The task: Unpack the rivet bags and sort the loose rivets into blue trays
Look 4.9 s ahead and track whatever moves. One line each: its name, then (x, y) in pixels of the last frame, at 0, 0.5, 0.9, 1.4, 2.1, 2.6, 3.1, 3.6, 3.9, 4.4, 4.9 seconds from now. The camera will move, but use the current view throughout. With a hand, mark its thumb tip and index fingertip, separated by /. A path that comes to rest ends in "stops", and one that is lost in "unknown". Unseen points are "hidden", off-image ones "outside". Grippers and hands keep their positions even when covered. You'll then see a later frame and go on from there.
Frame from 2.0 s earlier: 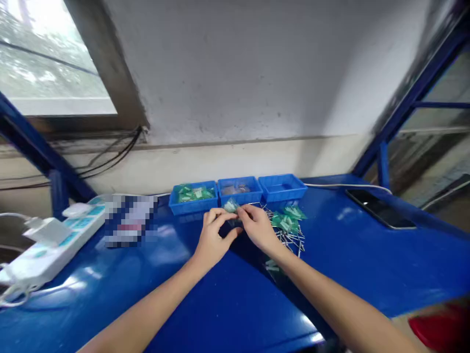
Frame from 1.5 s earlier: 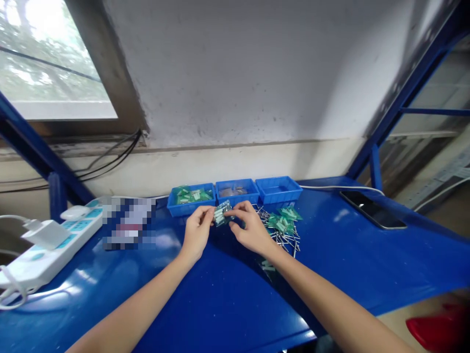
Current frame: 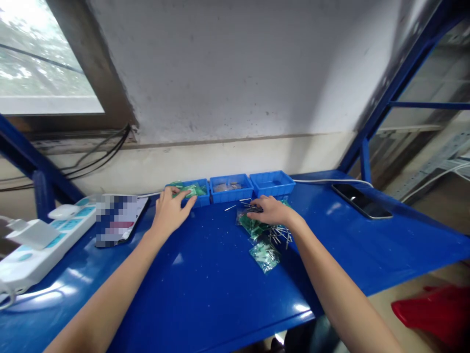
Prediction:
green parts bag: (253, 226) (239, 221) (215, 214) (210, 216) (209, 209) (181, 189) hidden hidden hidden hidden hidden
green parts bag: hidden hidden (275, 220) (275, 220) (275, 220) (275, 220) (265, 222) (230, 215) (217, 205) (207, 212) (220, 220)
left hand: (193, 199)/(190, 192) (232, 223)/(230, 223) (211, 222)/(210, 220) (195, 205)/(217, 221) (207, 211)/(217, 218) (174, 193)/(184, 187) (214, 222)/(223, 206) (216, 209)/(231, 226) (213, 214)/(216, 212) (200, 202)/(214, 214) (219, 226)/(225, 220)
right hand: (248, 215)/(249, 205) (234, 218)/(236, 211) (223, 208)/(222, 201) (226, 217)/(218, 217) (223, 215)/(214, 214) (237, 202)/(235, 196) (262, 217)/(254, 204) (233, 205)/(227, 207) (214, 224)/(214, 224) (226, 214)/(216, 210) (227, 205)/(226, 220)

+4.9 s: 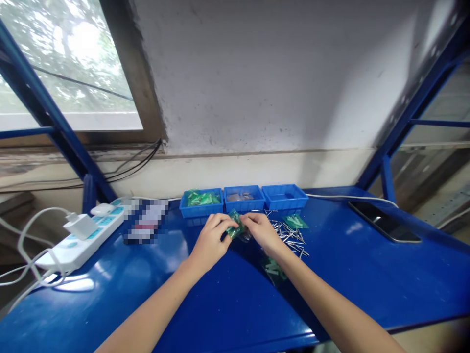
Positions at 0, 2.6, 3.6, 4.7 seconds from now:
small clear bag of brown parts: hidden (222, 237) (225, 226) (267, 168)
left hand: (233, 233)/(239, 228) (217, 241)/(222, 233) (223, 225)/(225, 235) (223, 244)/(232, 250)

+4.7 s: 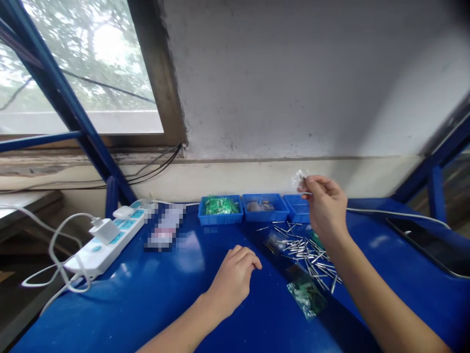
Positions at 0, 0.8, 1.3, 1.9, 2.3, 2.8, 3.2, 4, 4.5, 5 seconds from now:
pale green parts bag: (306, 296) (306, 296) (306, 296) (306, 296) (306, 296) (306, 296) (306, 296) (308, 296) (282, 271) (270, 249)
small clear bag of brown parts: (274, 244) (260, 242) (258, 236) (284, 203) hidden hidden hidden hidden hidden hidden
small clear bag of brown parts: hidden hidden hidden (280, 241) (274, 240) (267, 243) (259, 235) (299, 186) hidden hidden
left hand: (248, 263)/(258, 271) (250, 242)/(253, 245) (253, 234)/(256, 241) (264, 250)/(267, 241) (266, 254)/(267, 247) (256, 240)/(256, 249) (255, 238)/(255, 241) (307, 314)/(309, 285) (281, 279)/(276, 269) (263, 254)/(260, 256)
right hand: (302, 180)/(302, 182) (268, 229)/(265, 238) (268, 245)/(260, 246) (294, 212)/(290, 213) (281, 225)/(275, 218) (269, 240)/(267, 244) (273, 234)/(265, 237) (308, 197)/(303, 194) (277, 254)/(268, 242) (278, 250)/(265, 238)

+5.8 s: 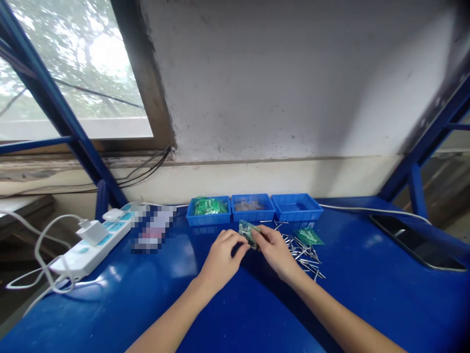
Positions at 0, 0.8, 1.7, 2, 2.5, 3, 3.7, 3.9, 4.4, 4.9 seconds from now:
pale green parts bag: (248, 233) (203, 204) hidden hidden hidden hidden hidden hidden hidden hidden
green parts bag: (308, 237) (308, 237) (308, 237) (308, 237) (308, 237) (308, 237) (284, 239) (278, 240) (263, 241) (253, 245)
small clear bag of brown parts: hidden (271, 263) (257, 257) (252, 243) (242, 231) (327, 186) hidden hidden hidden hidden
pile of loose silver rivets: (301, 256) (301, 256) (301, 256) (301, 256) (301, 256) (301, 256) (296, 257) (297, 257) (284, 270) (262, 273)
left hand: (245, 241)/(248, 246) (208, 214)/(210, 205) (214, 223)/(210, 209) (220, 223)/(217, 215) (238, 239)/(238, 241) (243, 253)/(250, 243) (279, 236)/(273, 223) (278, 239)/(273, 227) (236, 254)/(241, 240) (238, 255)/(242, 240)
right hand: (251, 229)/(248, 239) (273, 264)/(263, 249) (260, 258)/(260, 252) (256, 244)/(253, 240) (248, 245)/(243, 242) (323, 191)/(317, 192) (288, 231)/(287, 222) (279, 233)/(280, 224) (253, 245)/(252, 234) (256, 253)/(248, 234)

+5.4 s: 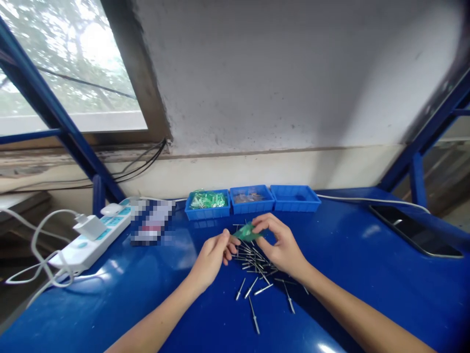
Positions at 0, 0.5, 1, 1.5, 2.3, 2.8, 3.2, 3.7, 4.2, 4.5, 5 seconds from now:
green parts bag: (246, 232) (244, 232) (218, 202) (221, 199) hidden hidden hidden hidden hidden hidden hidden
silver rivet: hidden hidden hidden hidden hidden (246, 236) (254, 219) hidden hidden hidden hidden
silver rivet: hidden hidden hidden hidden hidden hidden hidden hidden (241, 240) (241, 240) (296, 203)
left hand: (231, 232)/(238, 245) (236, 246)/(242, 244) (218, 205)/(216, 202) (216, 205)/(214, 203) (232, 227)/(234, 234) (241, 236)/(243, 237) (230, 235)/(234, 238) (223, 252)/(222, 258) (234, 240)/(237, 239) (233, 236)/(236, 244) (220, 245)/(220, 245)
right hand: (257, 235)/(255, 236) (250, 233)/(246, 242) (252, 246)/(238, 236) (258, 232)/(252, 228) (254, 236)/(249, 227) (251, 237)/(250, 240) (266, 220)/(265, 225) (265, 221)/(264, 214) (248, 244)/(245, 244) (245, 248)/(243, 241) (290, 203)/(295, 199)

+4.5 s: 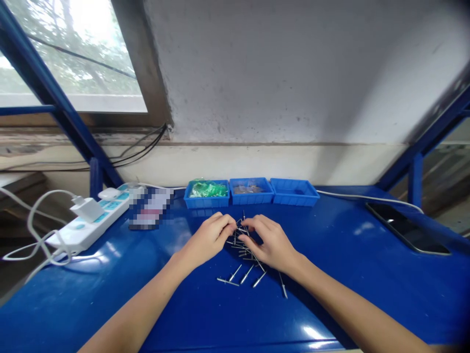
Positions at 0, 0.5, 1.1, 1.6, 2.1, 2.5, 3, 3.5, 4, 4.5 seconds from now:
silver rivet: (239, 228) (295, 196) hidden hidden hidden hidden hidden hidden hidden hidden
silver rivet: hidden hidden (237, 229) (238, 227) (276, 199) hidden hidden hidden hidden hidden
silver rivet: hidden hidden hidden hidden hidden (237, 229) (239, 226) (290, 194) hidden hidden
left hand: (232, 224)/(234, 232) (218, 233)/(218, 233) (232, 226)/(230, 233) (232, 222)/(231, 233) (224, 231)/(222, 235) (234, 226)/(236, 230) (233, 223)/(233, 232) (228, 231)/(225, 231) (225, 222)/(227, 228) (235, 222)/(235, 228)
right hand: (243, 236)/(241, 229) (289, 196)/(294, 192) (243, 232)/(242, 232) (245, 231)/(243, 227) (274, 204)/(275, 198) (243, 231)/(242, 232) (245, 230)/(243, 228) (286, 195)/(292, 191) (243, 232)/(240, 224) (247, 226)/(246, 226)

